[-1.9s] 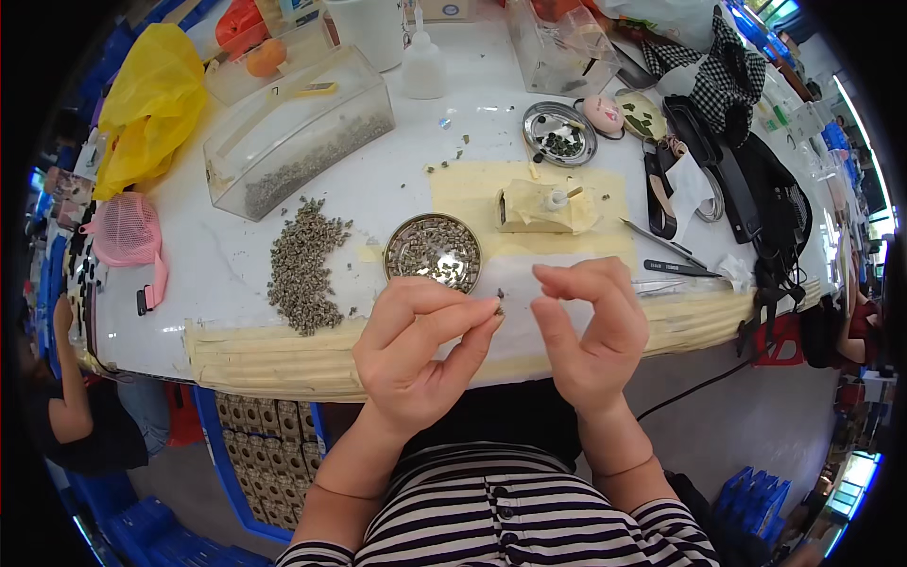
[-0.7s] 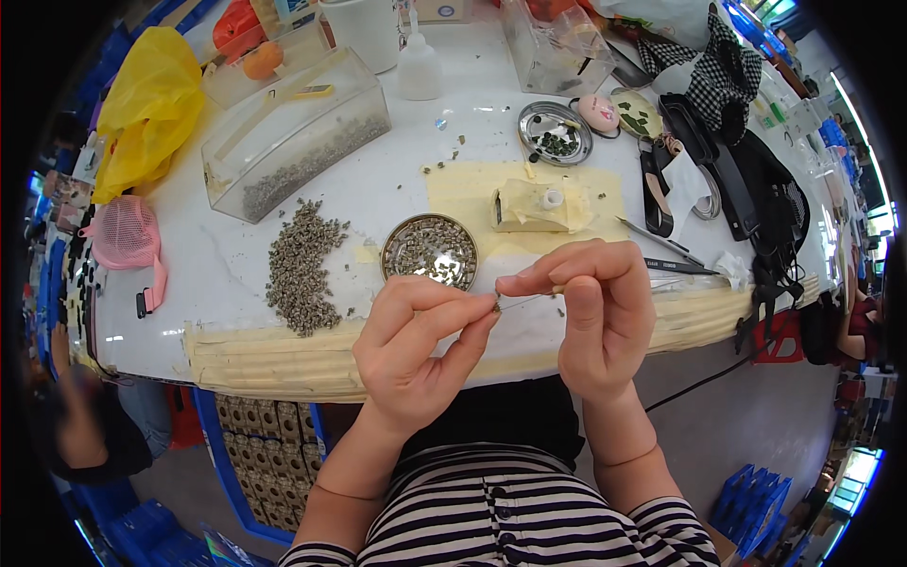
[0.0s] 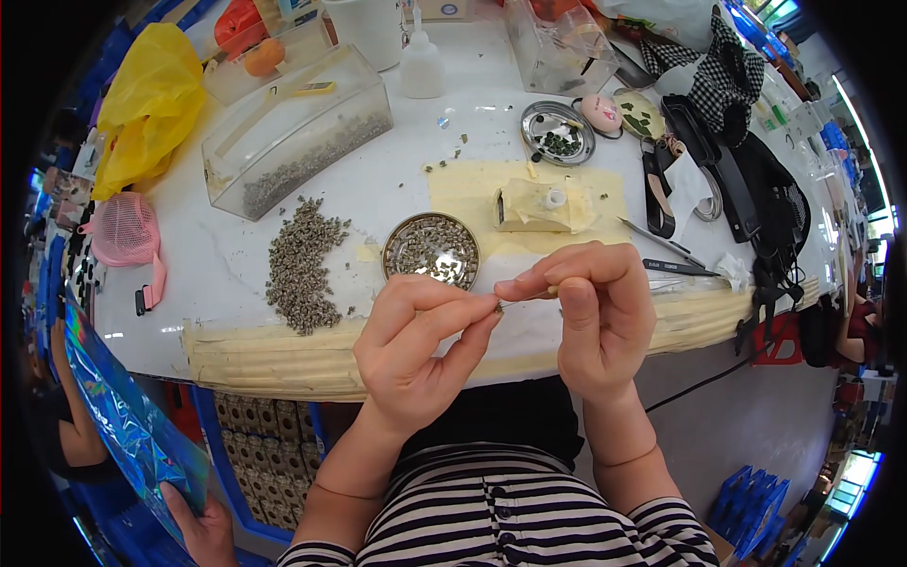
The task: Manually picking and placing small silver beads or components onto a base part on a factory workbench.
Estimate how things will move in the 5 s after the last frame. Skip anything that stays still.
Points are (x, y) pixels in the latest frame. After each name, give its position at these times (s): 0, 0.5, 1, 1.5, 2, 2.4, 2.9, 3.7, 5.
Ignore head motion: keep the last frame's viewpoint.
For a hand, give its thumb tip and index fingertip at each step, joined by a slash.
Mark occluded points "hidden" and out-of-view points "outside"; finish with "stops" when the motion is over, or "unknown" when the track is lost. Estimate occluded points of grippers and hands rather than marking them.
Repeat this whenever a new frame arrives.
thin glue needle with yellowish grip: (543, 292) (541, 293) (592, 194) (559, 204) stops
tiny silver component: (500, 308) (500, 307) (503, 307) (532, 336) (524, 364) (502, 351) (513, 345) hidden (478, 345)
left hand: (490, 316)/(487, 299) (488, 314)/(485, 300) (494, 316)/(492, 301) (510, 352)/(514, 333) (503, 383)/(511, 362) (490, 363)/(485, 341) (496, 362)/(500, 341) (483, 381)/(490, 359) (468, 363)/(466, 341)
right hand: (563, 280)/(555, 275) (562, 281)/(554, 276) (608, 184)/(612, 190) (521, 338)/(527, 327) (509, 372)/(523, 366) (497, 356)/(505, 343) (509, 358)/(517, 337) (503, 370)/(496, 357) (478, 365)/(483, 352)

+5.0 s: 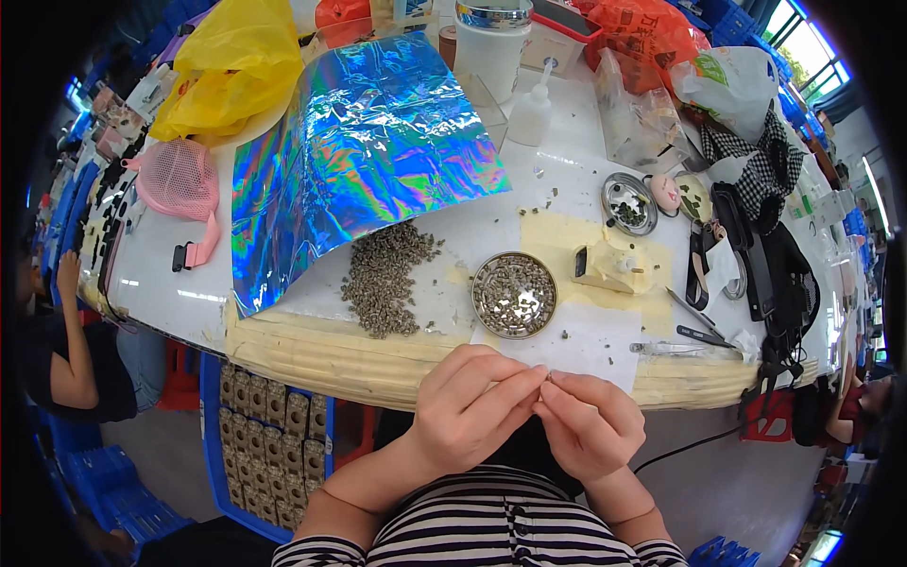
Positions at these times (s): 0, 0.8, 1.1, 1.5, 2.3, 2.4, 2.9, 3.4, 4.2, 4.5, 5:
tiny silver component: (547, 376) (510, 385) (495, 389) (502, 375) (513, 351) (512, 341) (535, 356) (534, 365) (532, 378) (523, 356) (514, 342)
left hand: (530, 391)/(542, 370) (477, 388)/(493, 362) (470, 398)/(483, 368) (464, 369)/(474, 338) (486, 367)/(505, 340) (488, 362)/(508, 332) (510, 375)/(526, 340) (513, 389)/(535, 355) (515, 385)/(530, 362) (506, 366)/(520, 342) (500, 353)/(509, 332)
right hand: (540, 393)/(554, 382) (511, 371)/(501, 367) (501, 374)/(488, 374) (495, 359)/(498, 351) (516, 358)/(523, 346) (515, 351)/(525, 340) (535, 359)/(531, 354) (540, 368)/(529, 366) (538, 368)/(527, 369) (532, 352)/(517, 351) (514, 364)/(524, 339)

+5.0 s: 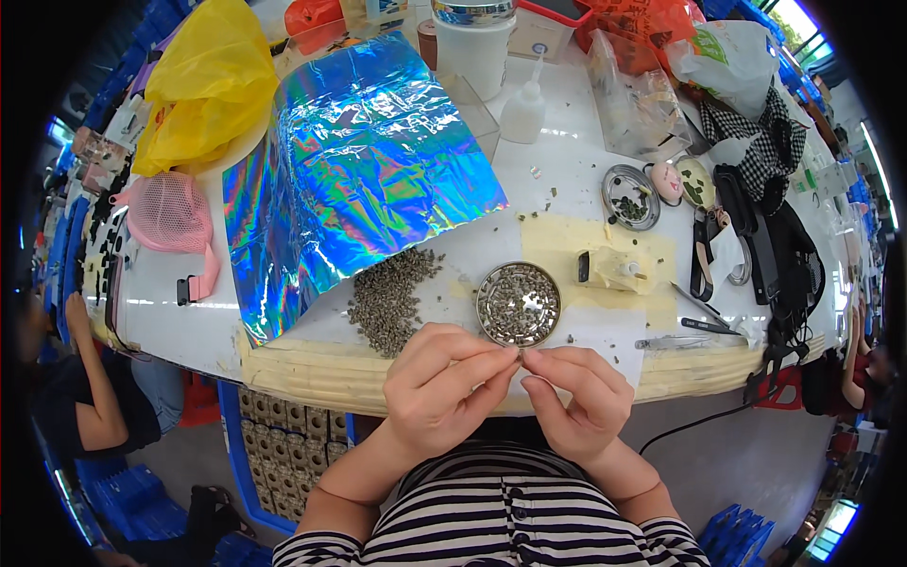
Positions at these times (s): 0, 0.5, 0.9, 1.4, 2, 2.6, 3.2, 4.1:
holographic blue foil sheet: (357, 173) (357, 173) (357, 173) (357, 173) (357, 173) (357, 173) (351, 168) (262, 177)
tiny silver component: (520, 357) (524, 363) (526, 368) (529, 374) (535, 380) hidden hidden hidden
left hand: (507, 366)/(514, 351) (513, 392)/(533, 367) (517, 404)/(537, 382) (504, 388)/(521, 364) (516, 387)/(533, 370) (468, 342)/(467, 318) (442, 351)/(390, 238) (373, 304)/(328, 228)
right hand: (521, 376)/(529, 355) (538, 388)/(531, 374) (539, 397)/(536, 381) (528, 380)/(533, 367) (541, 387)/(540, 364) (638, 359)/(646, 349) (564, 384)/(571, 373) (315, 20)/(316, 43)

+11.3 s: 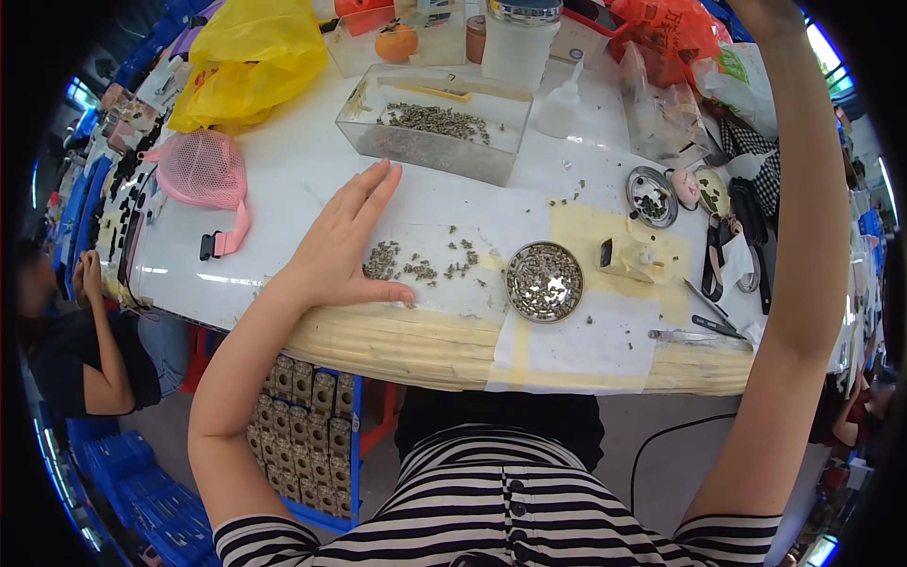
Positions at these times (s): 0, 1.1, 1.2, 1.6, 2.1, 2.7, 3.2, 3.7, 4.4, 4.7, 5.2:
pile of small silver beads: (397, 262) (438, 259) (439, 246) (444, 192) (451, 119) stops
left hand: (413, 297)/(397, 169) (450, 272)/(441, 245) (451, 258)/(435, 243) (450, 243)/(425, 242) (461, 90)/(429, 89) (409, 70)/(385, 84) (450, 275)/(471, 223) (403, 284)/(425, 264) (368, 284)/(393, 262) (389, 168)/(413, 153) (435, 97)/(441, 91)

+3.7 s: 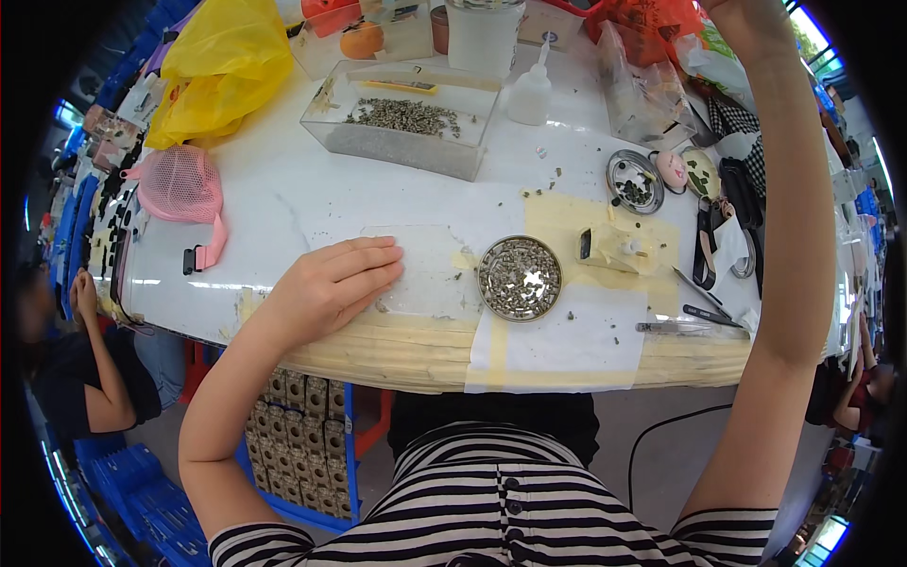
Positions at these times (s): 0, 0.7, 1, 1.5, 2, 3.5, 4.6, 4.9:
holographic blue foil sheet: hidden (613, 6) (607, 9) (621, 20) (617, 27) stops
left hand: (377, 288)/(397, 267) (342, 290)/(365, 267) (351, 172)/(373, 156) (397, 94)/(404, 87) (344, 218)/(354, 200) (372, 272)/(363, 277) (348, 239)/(336, 239) (404, 101)/(403, 92)

